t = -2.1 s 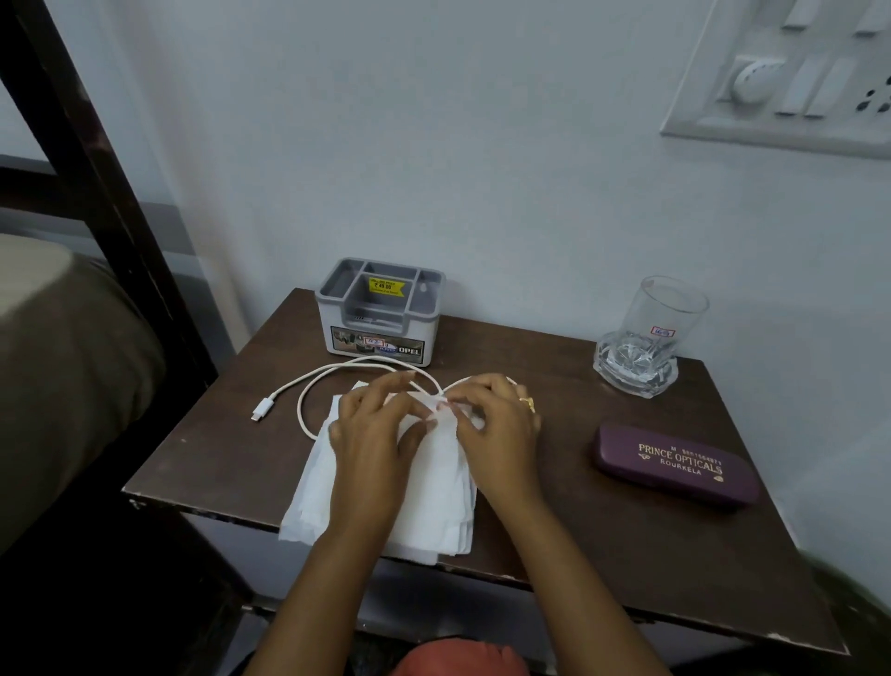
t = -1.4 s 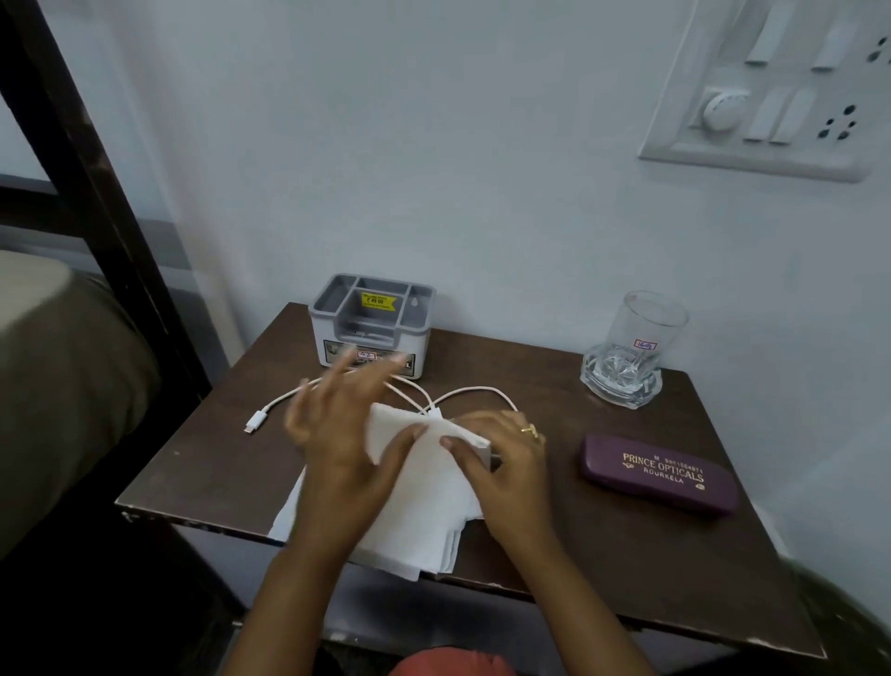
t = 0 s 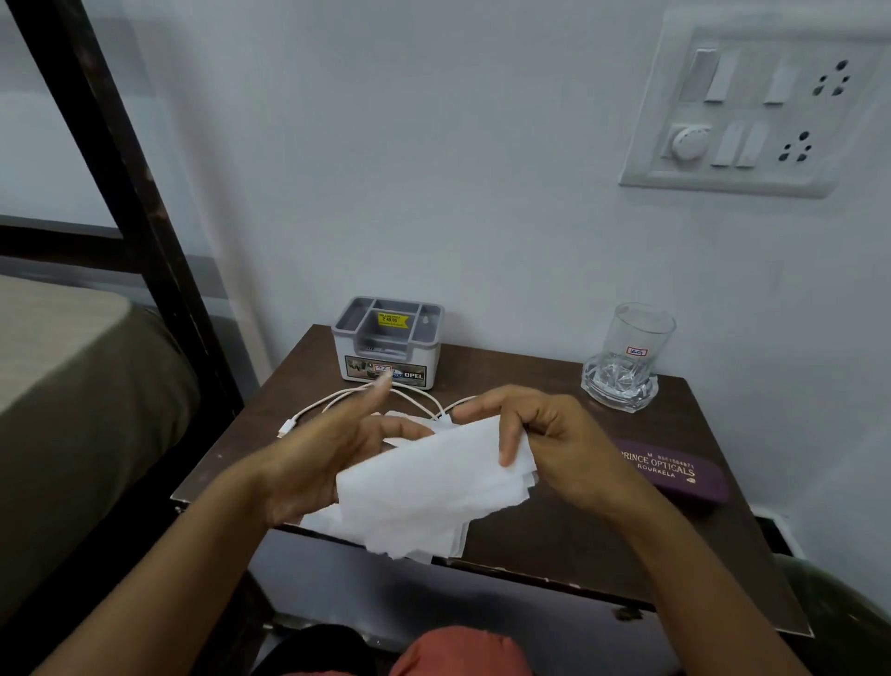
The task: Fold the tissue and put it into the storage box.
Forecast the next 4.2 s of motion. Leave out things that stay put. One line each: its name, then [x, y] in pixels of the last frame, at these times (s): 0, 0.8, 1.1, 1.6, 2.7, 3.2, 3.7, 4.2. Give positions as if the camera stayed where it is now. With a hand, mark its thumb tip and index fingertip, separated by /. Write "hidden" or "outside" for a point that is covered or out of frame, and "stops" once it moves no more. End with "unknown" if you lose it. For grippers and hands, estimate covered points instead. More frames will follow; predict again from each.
white tissue: [432, 484] [460, 525] [433, 398] [405, 246] [397, 285] stops
left hand: [401, 381]/[444, 450] [467, 486]/[476, 490] [423, 394]/[432, 380] [390, 240]/[396, 238] [388, 295]/[385, 293] [385, 297]/[382, 294] [438, 568]/[443, 544] [448, 532]/[449, 536]
right hand: [503, 445]/[505, 467] [483, 417]/[464, 398] [413, 436]/[421, 411] [394, 284]/[407, 262] [398, 289]/[410, 269] [402, 298]/[413, 286] [475, 495]/[469, 489] [485, 556]/[471, 538]

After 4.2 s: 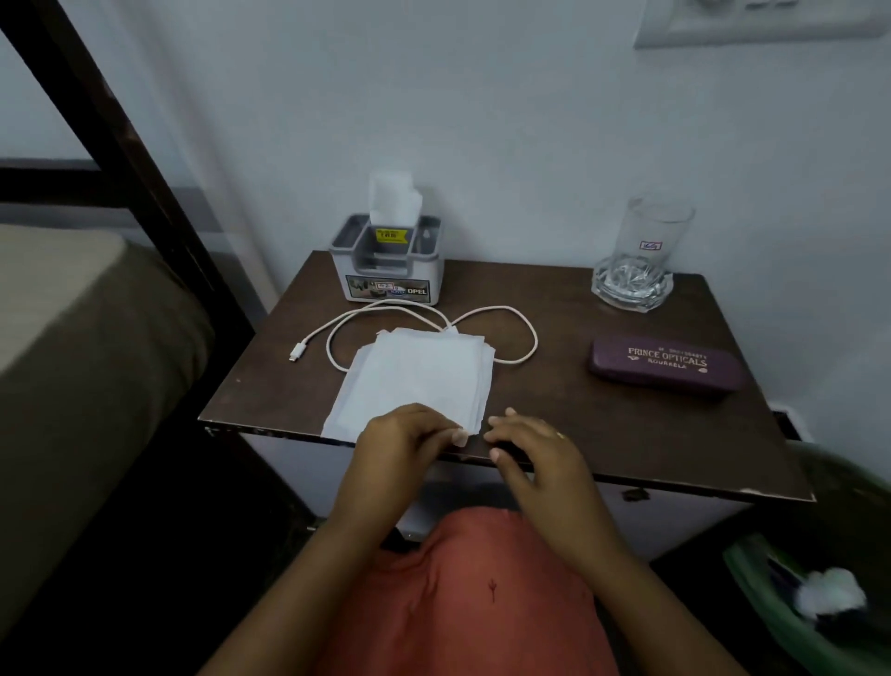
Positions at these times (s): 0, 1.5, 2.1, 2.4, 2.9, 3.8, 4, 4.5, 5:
white tissue: [415, 383] [418, 377] [432, 391] [470, 386] [469, 394] [463, 369] [464, 367] [471, 354] [462, 359]
left hand: [460, 433]/[462, 436] [440, 398]/[444, 407] [441, 448]/[450, 438] [338, 395]/[386, 422] [430, 378]/[440, 372] [428, 380]/[465, 385] [422, 374]/[463, 374] [426, 362]/[463, 356] [414, 367]/[456, 360]
right hand: [497, 451]/[483, 437] [437, 414]/[436, 407] [441, 372]/[430, 374] [476, 359]/[453, 350] [494, 378]/[479, 361] [425, 398]/[441, 391] [426, 383]/[446, 370] [442, 369]/[443, 366] [434, 427]/[429, 421]

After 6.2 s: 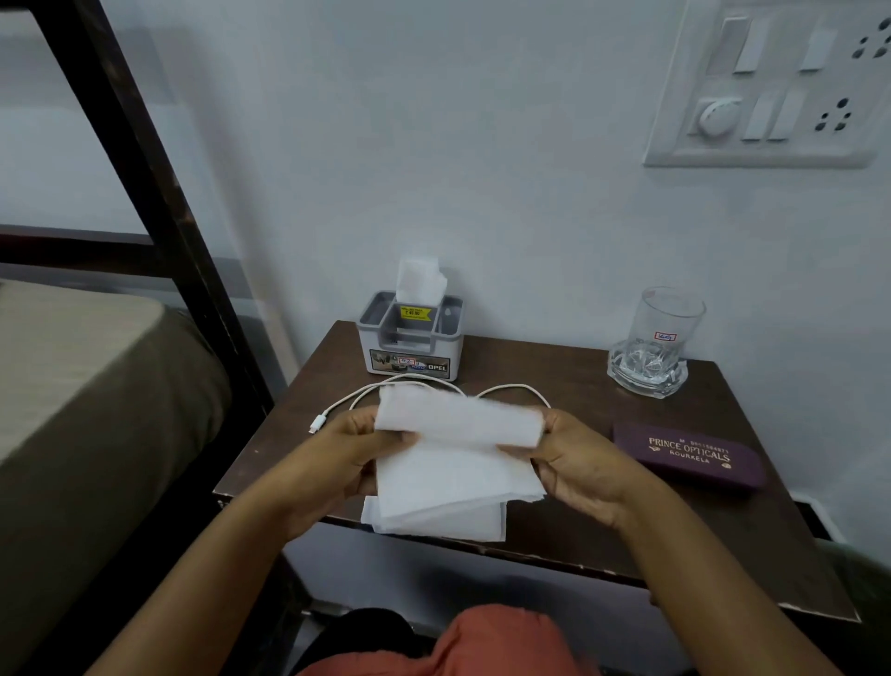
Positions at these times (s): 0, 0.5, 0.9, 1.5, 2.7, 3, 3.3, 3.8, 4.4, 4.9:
white tissue: [457, 453] [442, 484] [431, 332] [410, 288] [413, 298] stops
left hand: [416, 437]/[438, 420] [429, 436]/[449, 443] [423, 335]/[436, 336] [396, 279]/[398, 283] [413, 306]/[398, 300] [396, 294]/[391, 300] [409, 300]/[402, 292] [409, 295]/[394, 299] [366, 311]/[356, 307] [377, 437]/[365, 429]
right hand: [493, 449]/[475, 425] [480, 423]/[468, 433] [417, 368]/[420, 339] [406, 317]/[418, 314] [423, 310]/[430, 297] [415, 310]/[423, 294] [420, 310]/[426, 298] [419, 302]/[426, 283] [452, 290]/[474, 287] [478, 490]/[484, 469]

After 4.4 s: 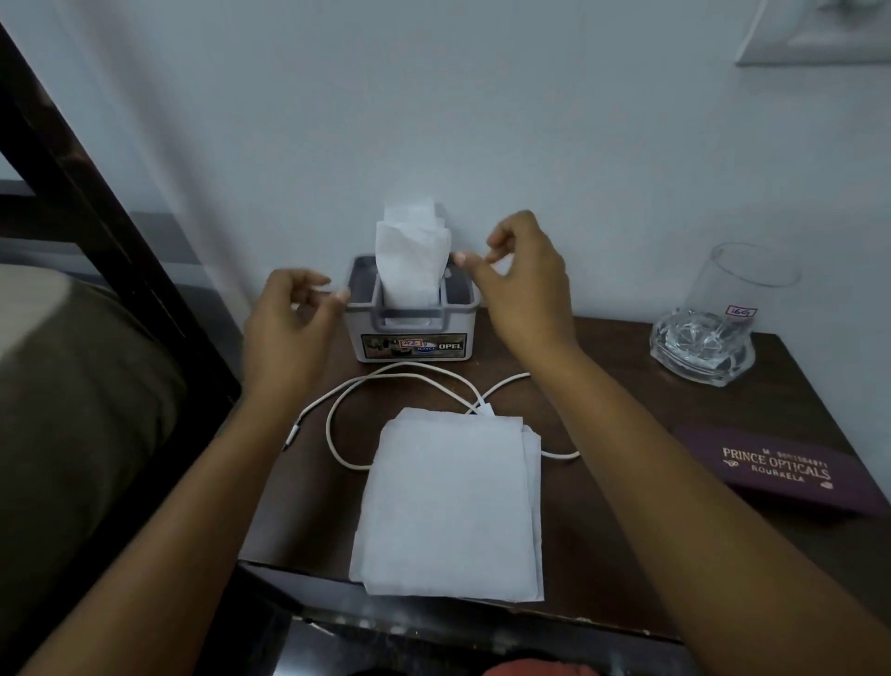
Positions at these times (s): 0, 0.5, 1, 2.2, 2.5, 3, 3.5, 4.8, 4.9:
white tissue: [451, 505] [451, 505] [453, 495] [471, 520] [478, 522] [478, 512] [483, 515] [496, 504] [494, 507]
left hand: [342, 285]/[327, 280] [366, 460]/[349, 443] [426, 451]/[427, 459] [401, 471]/[418, 476] [395, 461]/[419, 475] [400, 468]/[412, 488] [402, 477]/[430, 489] [437, 559]/[450, 514] [437, 558]/[452, 516]
right hand: [460, 253]/[490, 249] [503, 526]/[508, 495] [522, 498]/[530, 459] [529, 446]/[529, 453] [548, 446]/[543, 458] [559, 453]/[563, 457] [459, 596]/[461, 484] [466, 574]/[448, 521] [470, 570]/[439, 519]

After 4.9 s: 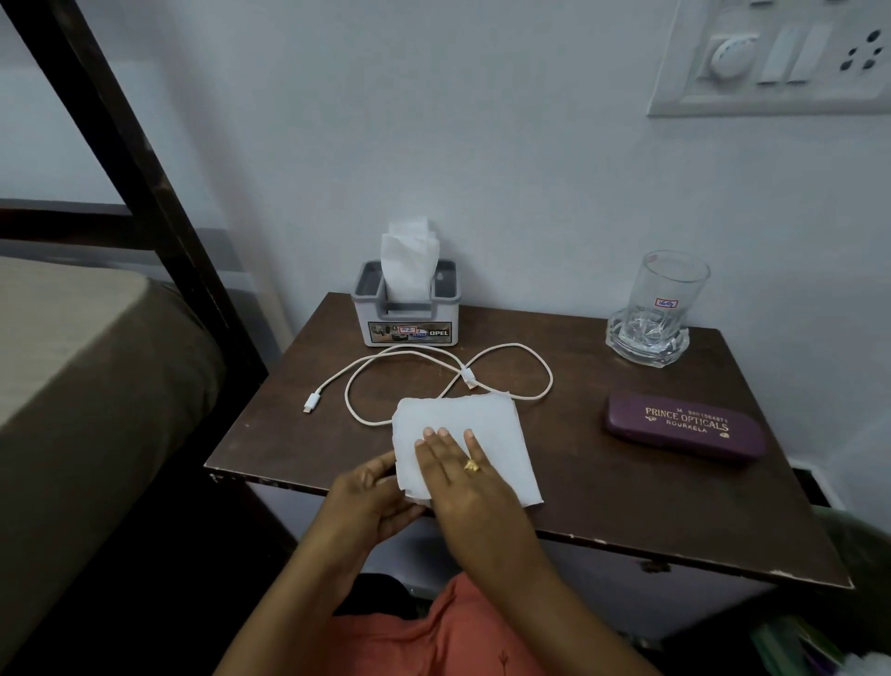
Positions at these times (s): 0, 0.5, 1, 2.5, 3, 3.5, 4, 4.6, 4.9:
white tissue: [464, 449] [465, 449] [480, 450] [490, 471] [491, 469] [487, 474] [484, 469] [473, 425] [477, 443]
left hand: [416, 479]/[430, 452] [391, 441]/[423, 457] [444, 436]/[448, 438] [424, 441]/[441, 448] [434, 399]/[450, 423] [464, 440]/[470, 444] [477, 430]/[482, 436] [439, 411]/[450, 417] [442, 438]/[447, 441]
right hand: [440, 488]/[421, 455] [412, 515]/[421, 467] [597, 476]/[569, 489] [545, 458]/[526, 458] [577, 472]/[559, 475] [571, 460]/[543, 464] [496, 437]/[494, 444] [495, 441]/[465, 439] [464, 432]/[464, 419]

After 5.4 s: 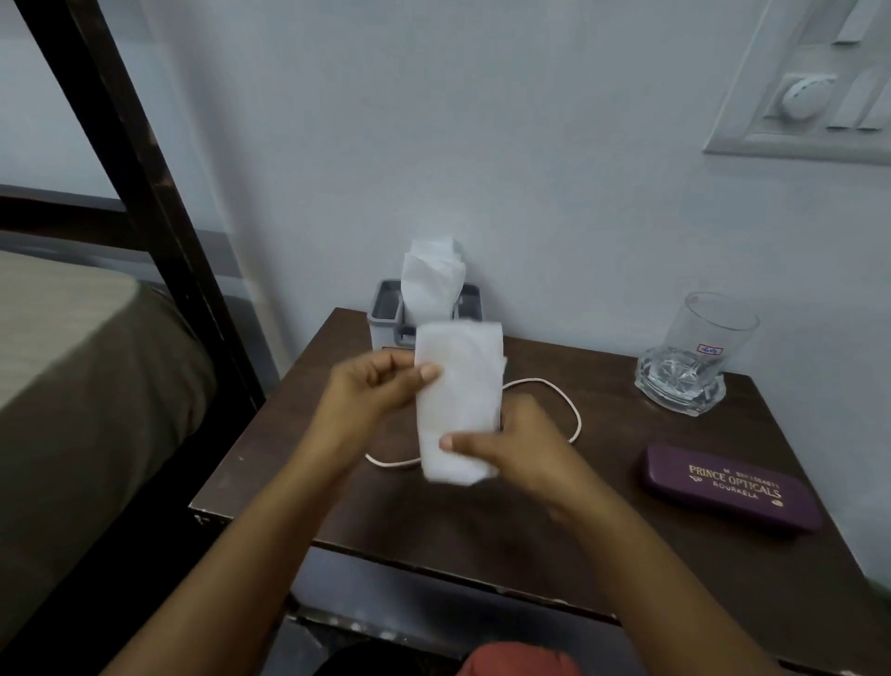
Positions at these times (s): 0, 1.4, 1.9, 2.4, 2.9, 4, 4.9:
white tissue: [459, 400] [421, 285] [428, 303] [423, 302] [427, 306] [423, 309] [437, 302]
left hand: [433, 369]/[439, 371] [402, 277]/[406, 273] [420, 307]/[402, 308] [425, 296]/[404, 293] [427, 291]/[403, 294] [421, 303]/[392, 308] [430, 288]/[395, 248]
right hand: [444, 443]/[446, 414] [418, 313]/[432, 304] [430, 311]/[427, 302] [427, 321]/[442, 309] [430, 323]/[448, 319] [445, 325]/[440, 298] [436, 299]/[477, 259]

